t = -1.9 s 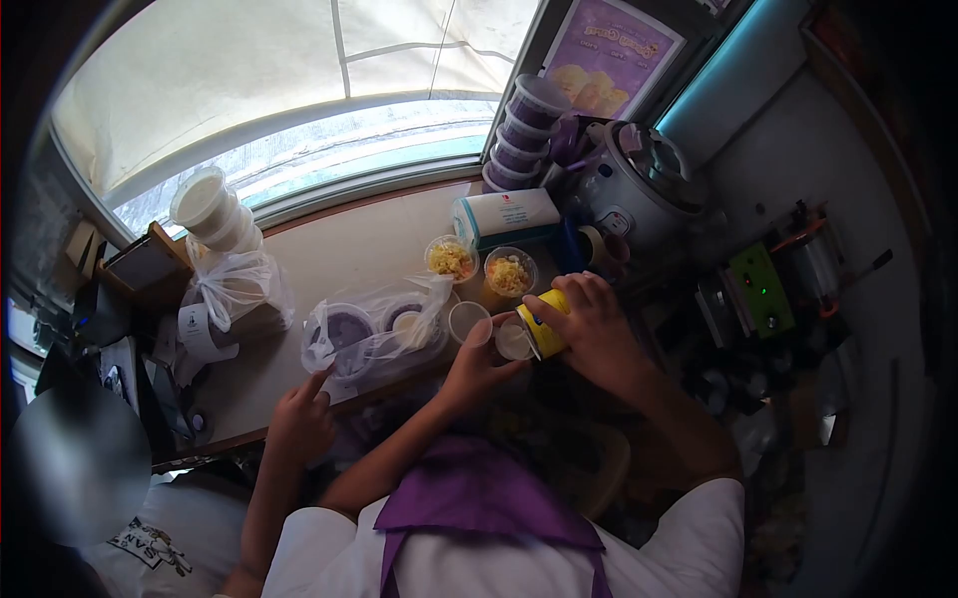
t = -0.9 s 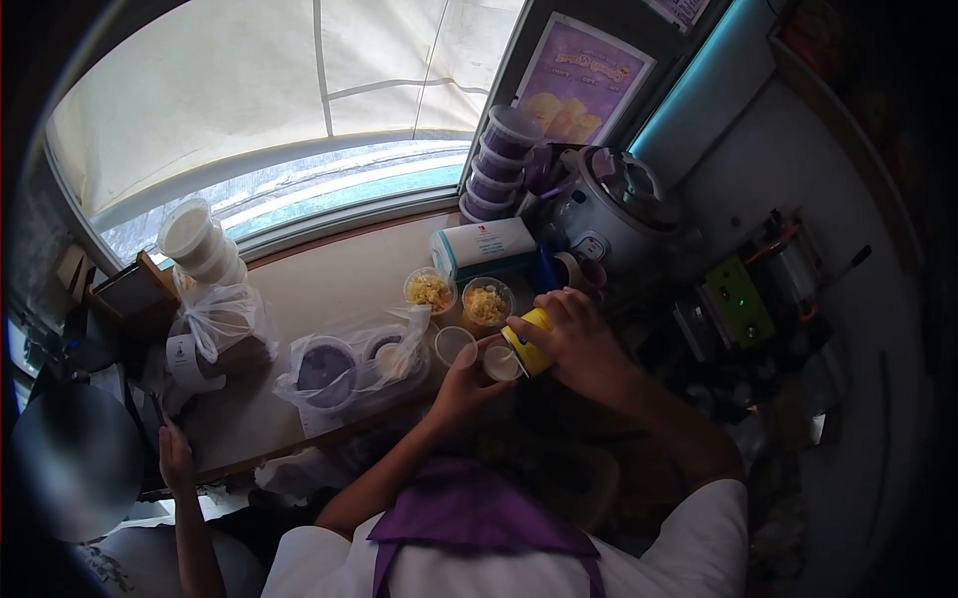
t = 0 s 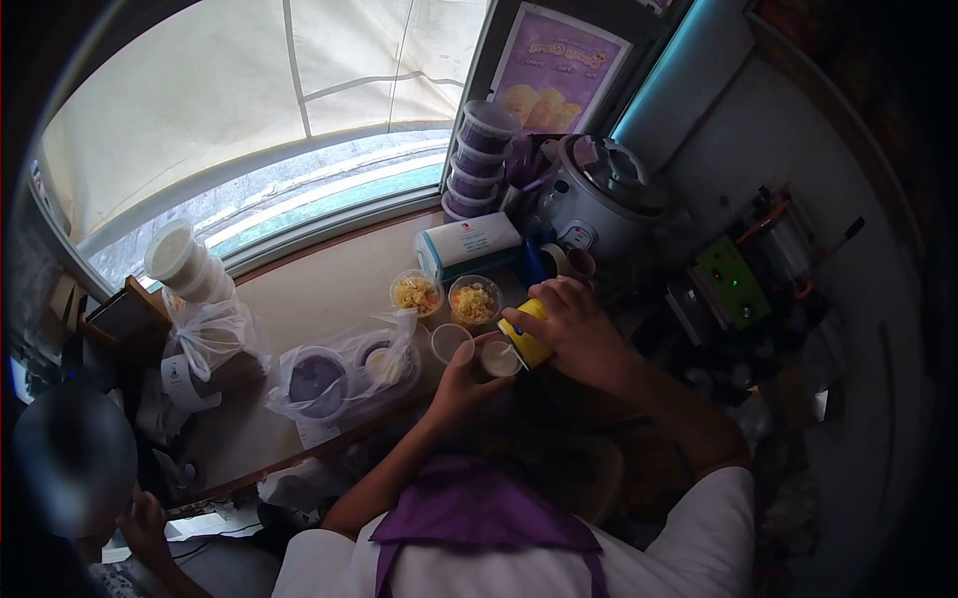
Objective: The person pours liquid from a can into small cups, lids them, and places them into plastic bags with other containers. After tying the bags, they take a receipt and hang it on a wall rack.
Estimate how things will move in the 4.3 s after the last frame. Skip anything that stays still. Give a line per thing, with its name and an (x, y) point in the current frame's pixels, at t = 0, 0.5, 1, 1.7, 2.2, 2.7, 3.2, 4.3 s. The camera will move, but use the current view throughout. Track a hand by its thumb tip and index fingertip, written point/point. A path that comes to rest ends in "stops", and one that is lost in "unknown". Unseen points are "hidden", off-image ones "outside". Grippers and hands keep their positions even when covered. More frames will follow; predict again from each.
yellow milk can: (528, 333) (529, 338) (538, 336) (540, 292) (528, 301) stops
small clear cup with hinged lid: (500, 356) (501, 357) (499, 355) (503, 300) (490, 333) (488, 362) (476, 367) (471, 399)
left hand: (513, 382)/(497, 334) (512, 384)/(497, 338) (510, 381)/(492, 330) (509, 332)/(486, 271) (494, 357)/(472, 285) (496, 385)/(488, 319) (482, 386)/(464, 350) (456, 380)/(458, 388)
right hand: (551, 337)/(511, 311) (546, 351)/(509, 317) (549, 362)/(529, 306) (522, 312)/(550, 279) (517, 316)/(552, 295) (495, 328)/(480, 334) (477, 336)/(475, 352) (471, 372)/(475, 387)

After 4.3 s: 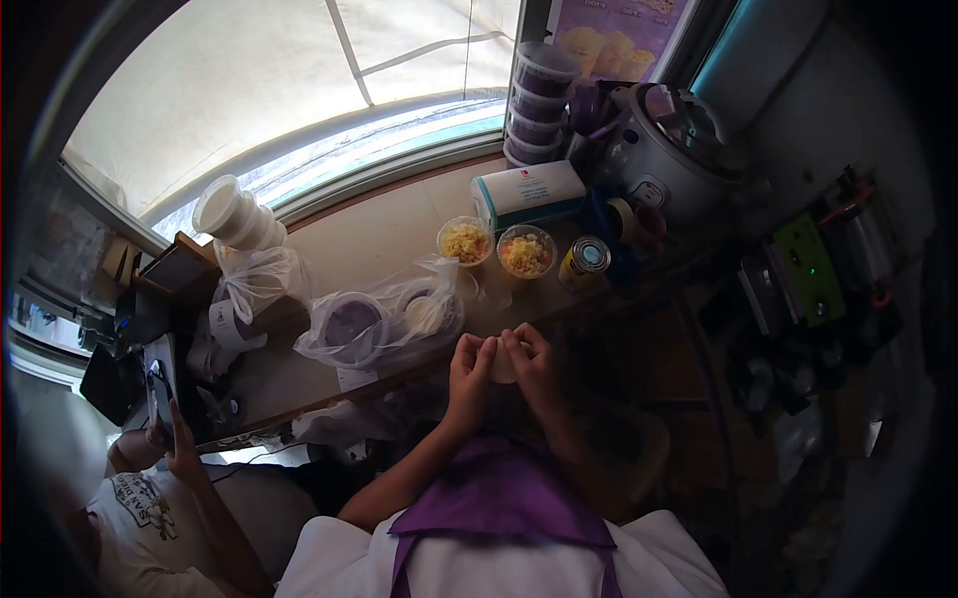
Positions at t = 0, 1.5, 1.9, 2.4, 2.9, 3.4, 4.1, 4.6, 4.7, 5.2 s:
yellow milk can: (585, 260) (585, 260) (585, 260) (585, 260) (585, 260) (585, 253) (586, 304) (565, 296) (558, 295) (539, 295)
small clear cup with hinged lid: (503, 360) (406, 315) (417, 312) stops
small clear cup with hinged lid: (467, 286) (467, 286) (467, 286) (467, 286) (511, 368) (485, 367) (541, 322) (528, 332) (526, 332) (514, 336)
left hand: (488, 339)/(492, 346) (477, 336)/(468, 313) (475, 336)/(467, 319) (443, 335)/(431, 308) (516, 399)/(508, 353) (499, 393)/(485, 344) (552, 354)/(542, 298) (543, 362)/(534, 307) (542, 362)/(531, 307) (533, 364)/(521, 307)
right hand: (507, 331)/(510, 347) (397, 305)/(399, 308) (411, 304)/(410, 292) (499, 313)/(500, 306) (539, 380)/(541, 358) (559, 261)/(606, 249) (587, 329)/(598, 271) (584, 316)/(545, 289) (579, 314)/(535, 289) (564, 313)/(514, 297)

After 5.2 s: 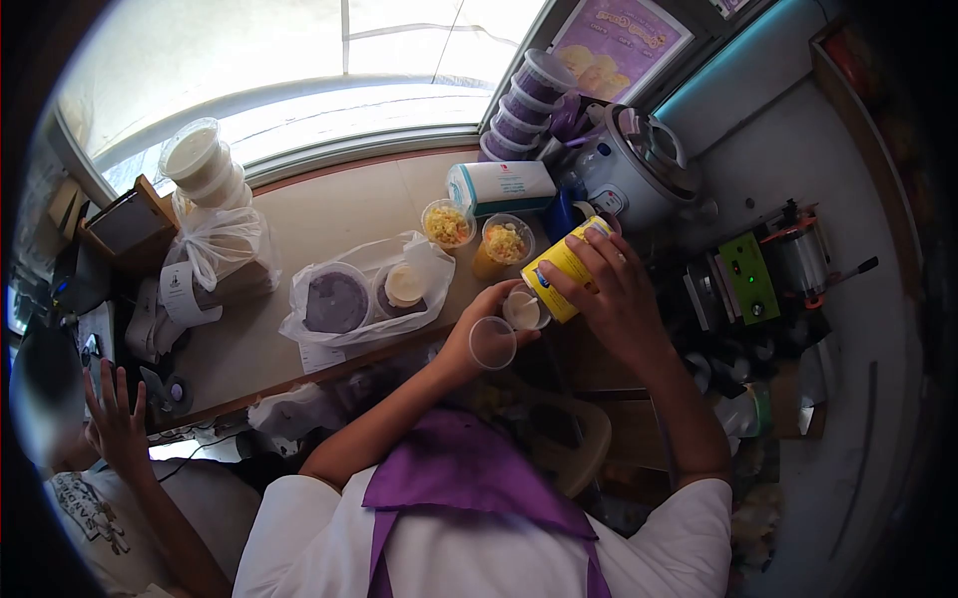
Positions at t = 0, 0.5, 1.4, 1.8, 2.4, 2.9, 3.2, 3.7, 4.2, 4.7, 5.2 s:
yellow milk can: (567, 269) (566, 269) (574, 265) (578, 264) (588, 265) (584, 272) (585, 269) (558, 257) (549, 252) stops
small clear cup with hinged lid: (525, 309) (523, 307) (529, 304) (533, 302) (538, 300) (542, 296) (540, 286) (539, 272) (511, 280) (469, 313) (399, 342)
left hand: (535, 337)/(521, 286) (535, 336)/(522, 282) (539, 336)/(526, 283) (543, 333)/(534, 281) (547, 331)/(539, 280) (550, 326)/(542, 276) (548, 317)/(537, 267) (544, 304)/(529, 248) (518, 311)/(499, 255) (472, 338)/(450, 286) (424, 366)/(384, 317)

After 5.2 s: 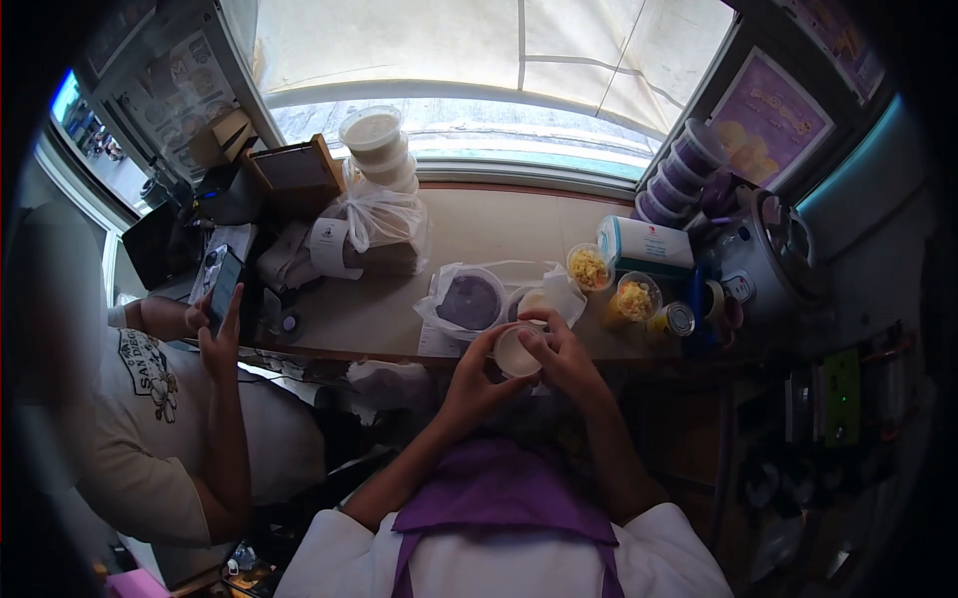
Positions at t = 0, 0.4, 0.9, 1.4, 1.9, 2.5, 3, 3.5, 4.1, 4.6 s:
small clear cup with hinged lid: (518, 350) (487, 356) (492, 359) (510, 363) (506, 361) (541, 307) (565, 304) (565, 304) (565, 304) hidden
left hand: (531, 380)/(512, 326) (504, 377)/(484, 333) (474, 364)/(479, 344) (487, 356)/(495, 349) (488, 340)/(488, 347) (532, 285)/(522, 288) (505, 294)/(493, 278) (434, 251)/(443, 253) (438, 250)/(448, 244) (446, 267)/(447, 257)
right hand: (525, 333)/(525, 317) (500, 329)/(495, 342) (508, 330)/(502, 344) (524, 337)/(517, 347) (516, 338)/(513, 349) (561, 306)/(580, 292) (578, 292)/(570, 279) (578, 247)/(574, 244) (592, 239)/(588, 211) (646, 310)/(669, 288)

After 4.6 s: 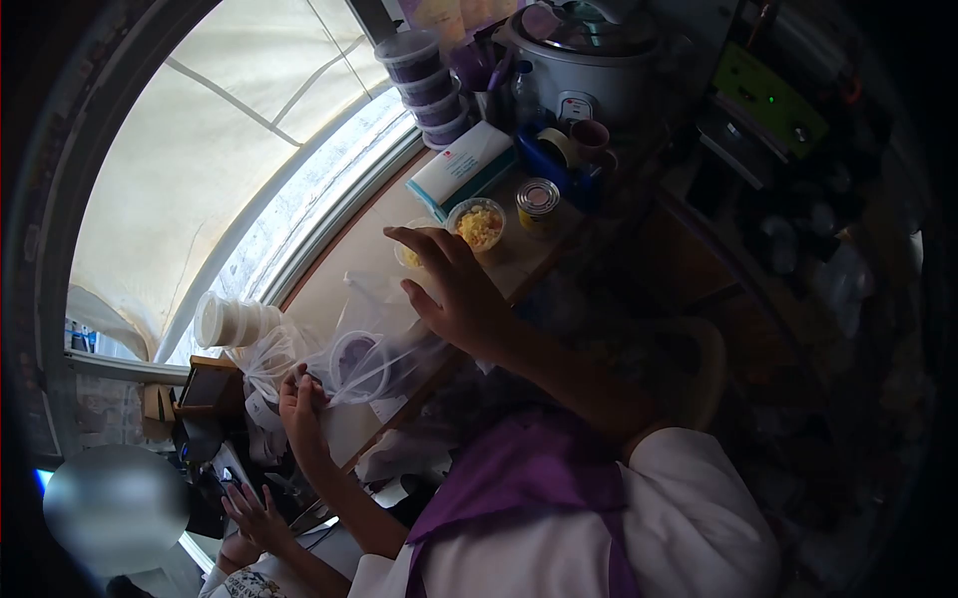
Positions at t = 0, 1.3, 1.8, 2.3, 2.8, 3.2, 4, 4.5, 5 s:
bunch of white plastic spoons: hidden hidden hidden (603, 333) (573, 325) (591, 271) (584, 344) stops
left hand: (303, 376)/(303, 365) (306, 410)/(297, 408) (308, 404)/(299, 400) (612, 351)/(601, 338) (579, 297)/(584, 303) (579, 258)/(589, 264) (589, 316)/(594, 334) (586, 326)/(589, 340) (590, 321)/(596, 329)
right hand: (420, 274)/(410, 241) (570, 223)/(570, 216) (583, 229)/(581, 222) (628, 335)/(618, 338) (580, 226)/(578, 221) (613, 264)/(612, 256) (550, 224)/(548, 218) (544, 219)/(542, 213) (595, 235)/(594, 232)

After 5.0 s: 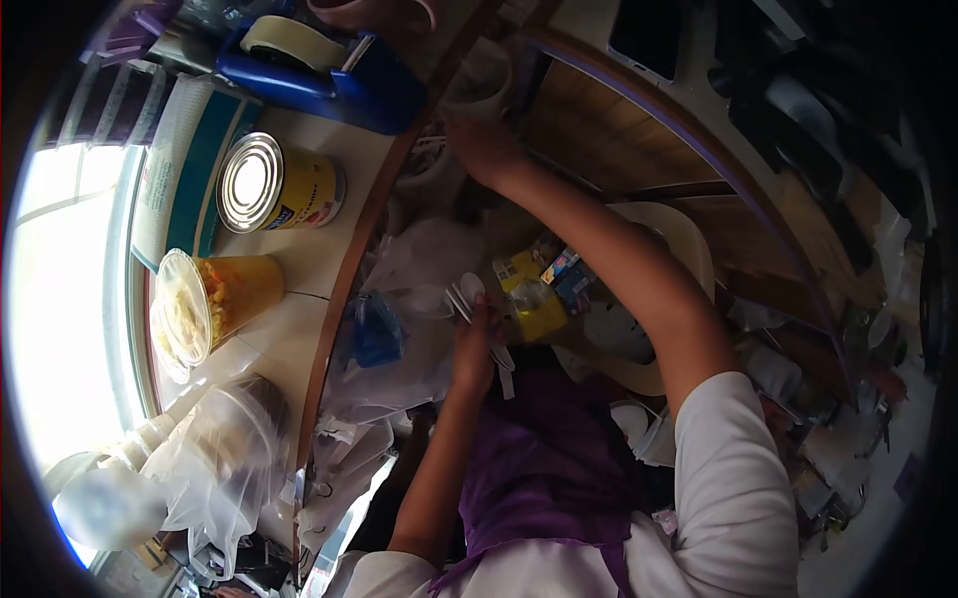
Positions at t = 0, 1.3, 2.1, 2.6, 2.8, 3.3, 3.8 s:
clear plastic bag with purple tubs: (219, 466) (229, 458) (257, 387) (238, 432) (236, 457) (265, 447) (269, 436)
bunch of white plastic spoons: (484, 332) outside (187, 449) (169, 543) (169, 543) hidden hidden
left hand: (479, 297)/(494, 300) (187, 571)/(175, 565) (161, 534)/(162, 527) (194, 569)/(176, 550) (178, 578)/(159, 566) (170, 539)/(156, 540) (172, 531)/(147, 523)
right hand: (454, 140)/(452, 135) outside (196, 460)/(185, 440) (151, 522)/(143, 512) (146, 541)/(138, 550) (187, 540)/(174, 526) (191, 510)/(186, 500)

